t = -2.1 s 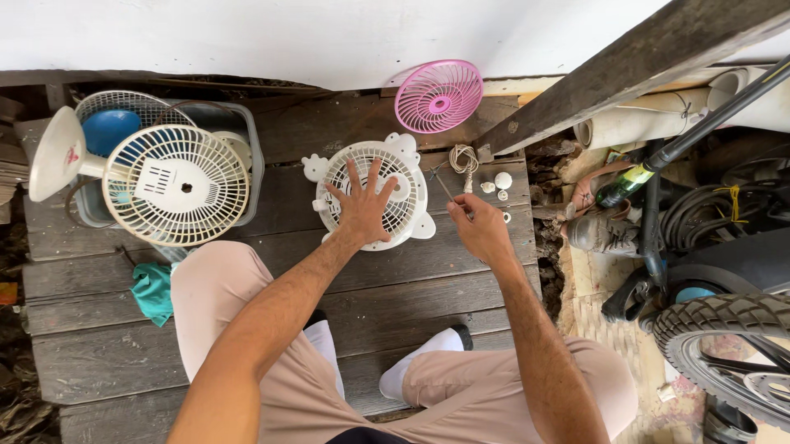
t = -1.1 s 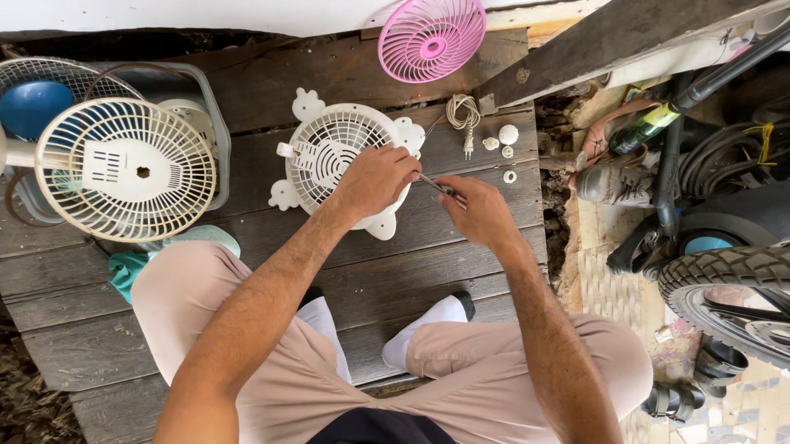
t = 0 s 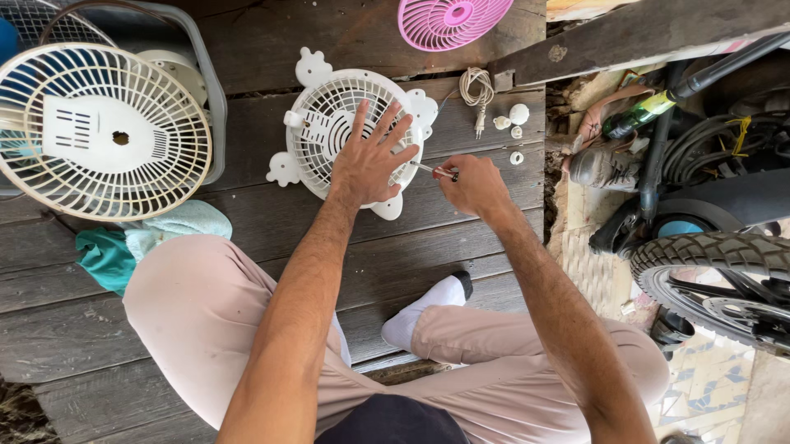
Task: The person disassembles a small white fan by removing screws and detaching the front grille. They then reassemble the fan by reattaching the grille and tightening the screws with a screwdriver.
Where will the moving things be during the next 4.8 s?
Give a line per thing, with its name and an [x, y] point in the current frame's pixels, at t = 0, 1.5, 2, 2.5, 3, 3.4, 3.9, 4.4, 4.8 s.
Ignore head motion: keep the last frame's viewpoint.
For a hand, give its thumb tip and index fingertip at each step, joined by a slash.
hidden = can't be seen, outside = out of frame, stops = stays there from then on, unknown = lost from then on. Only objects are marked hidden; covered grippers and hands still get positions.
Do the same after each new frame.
screwdriver with red and black handle: [442, 173] [420, 168] [424, 164] [425, 164] [426, 164] [426, 165] [426, 166] [431, 167] [435, 168]
right hand: [447, 183]/[442, 176] [435, 185]/[449, 182] [432, 171]/[445, 177] [445, 182]/[455, 179] [431, 166]/[438, 148] [437, 172]/[446, 177] [445, 176]/[456, 165] [436, 162]/[429, 155] [433, 176]/[455, 168]

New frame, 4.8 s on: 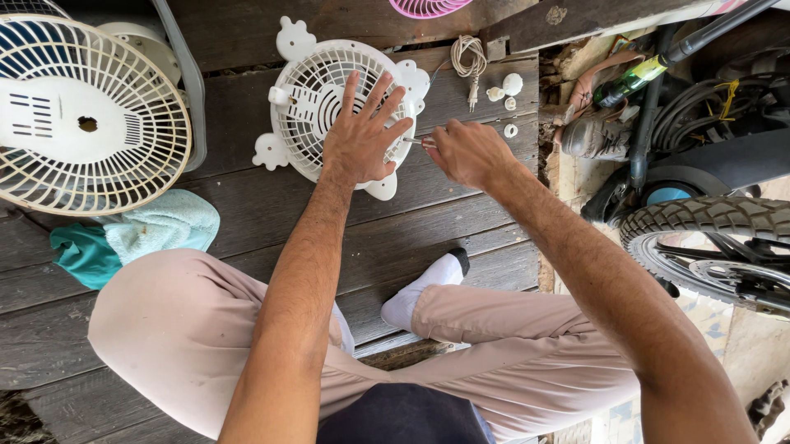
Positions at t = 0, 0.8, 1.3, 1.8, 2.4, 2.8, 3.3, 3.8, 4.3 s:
right hand: [426, 151]/[447, 142] [420, 145]/[412, 121] [410, 146]/[407, 120] [436, 146]/[407, 120] [422, 161]/[434, 126] [425, 162]/[436, 122] [421, 144]/[421, 117] [422, 158]/[412, 121] [416, 159]/[428, 127]

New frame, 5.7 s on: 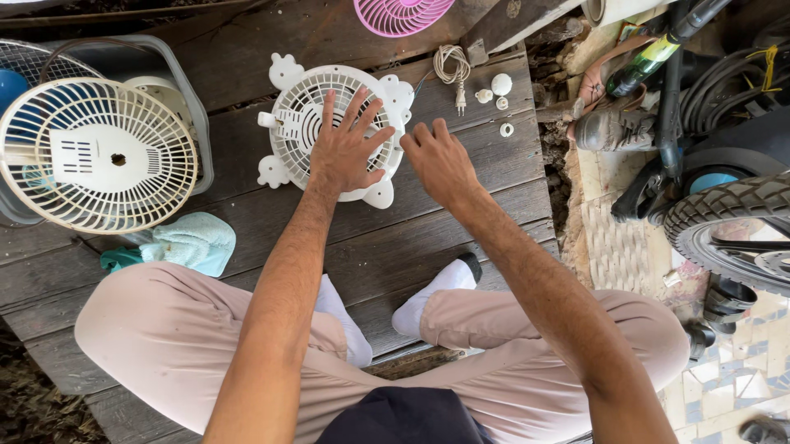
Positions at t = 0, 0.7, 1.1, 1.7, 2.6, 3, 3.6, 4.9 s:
small white fan: [337, 131] [338, 124] [336, 119] [346, 118] [352, 117] [352, 117] [360, 152] [293, 124]
screwdriver with red and black handle: hidden [467, 141] [467, 142] [497, 138] [585, 88] [588, 85] [535, 120] [429, 145]
left hand: [382, 174]/[390, 132] [386, 147]/[385, 149] [384, 149]/[384, 153] [414, 138]/[412, 130] [489, 116]/[487, 113] [489, 116]/[488, 112] [342, 216]/[395, 147] [335, 159]/[302, 97]
right hand: [426, 159]/[411, 141] [467, 153]/[472, 134] [465, 153]/[471, 135] [494, 148]/[500, 132] [586, 92]/[595, 83] [586, 89]/[597, 81] [536, 128]/[543, 109] [429, 149]/[434, 137]

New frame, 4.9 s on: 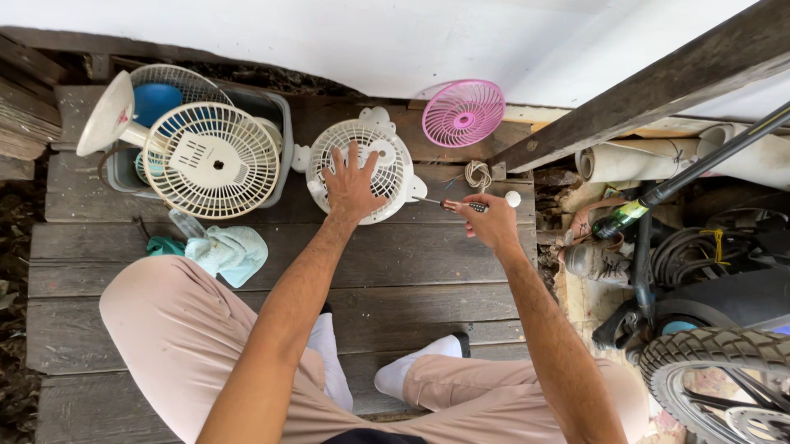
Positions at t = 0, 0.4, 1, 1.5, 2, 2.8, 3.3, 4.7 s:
small white fan: [359, 170] [360, 163] [362, 157] [359, 157] [357, 157] [350, 162] [351, 159] [361, 150]
screwdriver with red and black handle: [459, 205] [434, 210] [392, 203] [399, 198] [428, 169] [423, 164] [420, 164] [423, 183]
left hand: [382, 203]/[375, 152] [356, 211]/[371, 163] [330, 191]/[360, 157] [358, 205]/[366, 165] [389, 221]/[396, 203] [401, 215]/[407, 192] [403, 213]/[409, 189] [397, 191]/[400, 182]
right hand: [459, 207]/[463, 202] [432, 211]/[438, 203] [391, 206]/[396, 196] [399, 204]/[402, 192] [428, 172]/[432, 165] [423, 166]/[426, 161] [419, 167]/[427, 165] [430, 171]/[436, 185]

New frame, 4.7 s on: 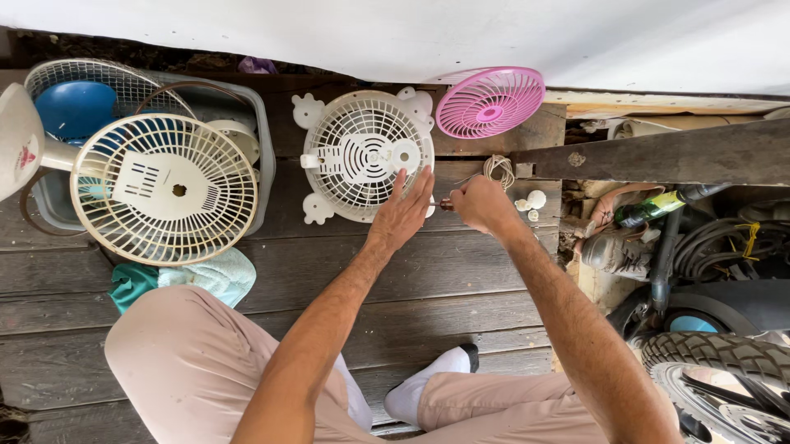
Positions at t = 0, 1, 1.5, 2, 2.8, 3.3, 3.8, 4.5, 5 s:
screwdriver with red and black handle: [446, 205] [425, 206] [450, 205] [440, 202] [437, 201] [434, 200] hidden hidden hidden
left hand: [411, 204]/[415, 194] [407, 198]/[420, 170] [405, 198]/[411, 173] stops
right hand: [455, 192]/[460, 206] [422, 221]/[433, 224] [451, 210]/[451, 206] [444, 197]/[443, 216] [444, 211]/[449, 214] [440, 209]/[446, 206] [432, 206]/[437, 194] [437, 211]/[448, 214] [427, 196]/[455, 208]

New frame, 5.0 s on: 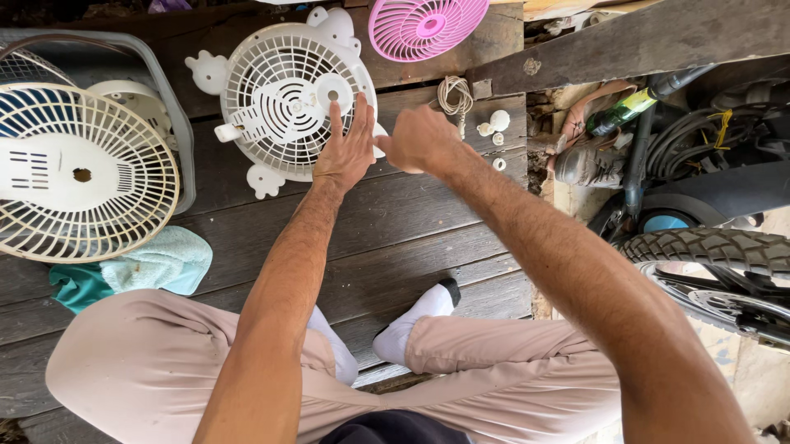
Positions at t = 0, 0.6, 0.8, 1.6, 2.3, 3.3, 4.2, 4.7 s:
left hand: [359, 145]/[356, 120] [360, 148]/[361, 116] [360, 151]/[347, 137] [366, 150]/[365, 116] [363, 152]/[350, 129] [349, 148]/[345, 129] [352, 148]/[346, 126] [353, 150]/[342, 133]
right hand: [377, 144]/[411, 154] [399, 151]/[378, 135] [372, 146]/[419, 159] [397, 140]/[405, 131] [394, 144]/[368, 126] [381, 153]/[377, 122] [385, 160]/[353, 125] [381, 148]/[356, 131]

